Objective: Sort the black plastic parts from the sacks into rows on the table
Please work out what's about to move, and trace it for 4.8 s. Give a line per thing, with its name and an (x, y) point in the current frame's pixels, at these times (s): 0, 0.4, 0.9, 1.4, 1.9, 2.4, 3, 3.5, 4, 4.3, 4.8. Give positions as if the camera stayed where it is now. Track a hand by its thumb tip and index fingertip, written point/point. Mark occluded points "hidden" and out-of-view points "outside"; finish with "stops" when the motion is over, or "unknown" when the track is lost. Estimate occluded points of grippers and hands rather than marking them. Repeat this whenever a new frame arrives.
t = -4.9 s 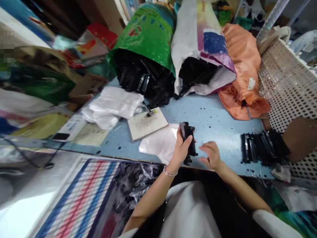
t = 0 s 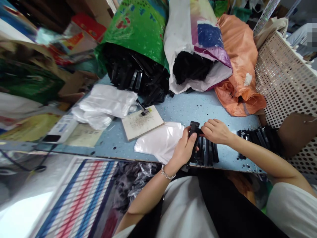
bunch of black plastic parts: (194, 141) (188, 140) (188, 141) (199, 150) stops
bunch of black plastic parts: hidden hidden hidden hidden (192, 97) (197, 131) (194, 141) (192, 147) (184, 141) stops
bunch of black plastic parts: hidden hidden hidden hidden hidden (206, 101) (206, 101) (207, 103) (198, 127) (196, 134) (189, 137)
left hand: (195, 133)/(193, 128) (190, 128)/(190, 126) (189, 133)/(189, 133) (189, 141)/(188, 132) (178, 115)/(183, 116) (197, 128)/(197, 125) unknown
right hand: (197, 134)/(204, 136) (196, 146)/(201, 140) (198, 126)/(199, 131) (192, 76)/(189, 74) (201, 94)/(194, 93) (200, 123)/(202, 121) (196, 141)/(196, 140) (208, 108)/(209, 110) (206, 140)/(197, 140) (206, 130)/(206, 126) (192, 149)/(195, 147)

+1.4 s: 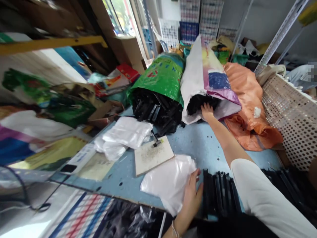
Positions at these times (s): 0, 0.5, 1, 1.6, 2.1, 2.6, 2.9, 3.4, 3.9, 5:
bunch of black plastic parts: hidden (207, 139) (213, 178) (208, 186) (205, 192) (201, 200) stops
bunch of black plastic parts: hidden hidden (218, 136) (218, 136) (219, 137) (214, 175) (212, 183) (204, 185) (199, 195) (204, 180)
left hand: (201, 182)/(199, 169) (191, 154)/(195, 152) (211, 170)/(210, 164) unknown
right hand: (203, 110)/(200, 108) (214, 133)/(207, 130) (214, 164)/(215, 160) (209, 186)/(209, 181) (219, 141)/(220, 142) (223, 188)/(211, 184) (223, 178)/(222, 170) (207, 200)/(209, 194) (226, 197)/(230, 181) (208, 192)/(205, 186)

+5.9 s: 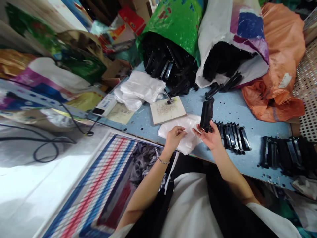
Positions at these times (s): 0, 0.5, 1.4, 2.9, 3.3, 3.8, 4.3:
bunch of black plastic parts: (218, 130) (218, 130) (218, 130) (218, 130) (218, 130) (217, 134) (213, 135)
bunch of black plastic parts: (207, 115) (200, 115) (200, 116) (195, 136) (190, 136) hidden hidden
small clear plastic bag: (188, 133) (189, 134) (188, 134) (185, 130) (188, 130) (162, 175) hidden
left hand: (185, 133)/(184, 130) (185, 133)/(185, 133) (186, 136)/(184, 135) (179, 140)/(185, 126) (187, 150)/(197, 136) (161, 176)/(165, 175) (190, 134)/(191, 136)
right hand: (208, 121)/(205, 124) (202, 121)/(201, 122) (202, 122)/(201, 124) (200, 135)/(192, 141) (193, 138)/(191, 144) (210, 146)/(215, 134) (216, 143)/(219, 133)

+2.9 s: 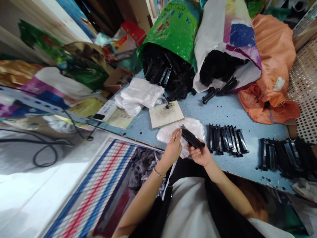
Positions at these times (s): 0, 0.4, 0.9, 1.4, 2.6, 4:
bunch of black plastic parts: (222, 139) (222, 139) (222, 139) (222, 139) (222, 139) (200, 145)
bunch of black plastic parts: (213, 138) (213, 138) (214, 136) (210, 136) (170, 161) hidden
small clear plastic bag: (183, 134) (185, 134) (160, 179) hidden hidden hidden
small clear plastic bag: hidden hidden hidden (190, 136) (169, 158) hidden
left hand: (177, 143)/(182, 129) (184, 153)/(194, 139) (159, 180)/(164, 179) (188, 137)/(189, 139) (173, 174)/(181, 166) (183, 134)/(179, 133)
right hand: (198, 138)/(189, 144) (191, 141)/(189, 147) (208, 149)/(212, 137) (214, 146)/(216, 136) (210, 153)/(209, 144) (208, 150)/(203, 151)

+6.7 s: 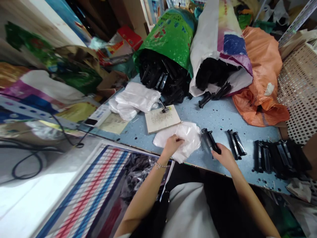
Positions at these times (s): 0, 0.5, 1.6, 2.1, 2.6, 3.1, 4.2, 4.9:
bunch of black plastic parts: (237, 143) (237, 143) (237, 143) (237, 143) (227, 141) (205, 146) (196, 149) (196, 146)
bunch of black plastic parts: (211, 142) (196, 148) (195, 145) (163, 178) hidden hidden hidden hidden
small clear plastic bag: (185, 141) (179, 141) (186, 136) (165, 174) hidden hidden hidden hidden
left hand: (184, 141)/(182, 143) (171, 143)/(178, 137) (184, 152)/(188, 138) (161, 184)/(168, 175) (180, 150)/(178, 149) (183, 141)/(180, 143) (177, 141)/(179, 142) (178, 143)/(184, 132)
right hand: (212, 151)/(212, 147) (202, 150)/(197, 153) (200, 144)/(191, 149) (217, 154)/(213, 146) (227, 150)/(228, 147) (212, 153)/(203, 156) (204, 151)/(194, 156) (202, 146)/(191, 150)

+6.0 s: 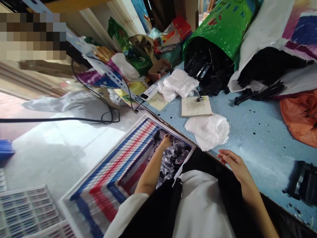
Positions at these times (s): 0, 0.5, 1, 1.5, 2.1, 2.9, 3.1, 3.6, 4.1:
bunch of black plastic parts: (244, 97) (244, 97) (254, 120) (249, 145) (248, 136) (257, 160) stops
bunch of black plastic parts: (269, 91) (269, 91) (269, 91) (269, 91) (269, 91) (258, 107) (257, 124) (253, 129) (243, 128)
right hand: (222, 155)/(219, 151) (241, 151)/(236, 150) (271, 140)/(267, 134) (270, 140)/(264, 138) (253, 152)/(249, 154) (253, 114)/(257, 113) (275, 126)/(271, 123) (268, 142)/(262, 139) (254, 132)/(250, 137)

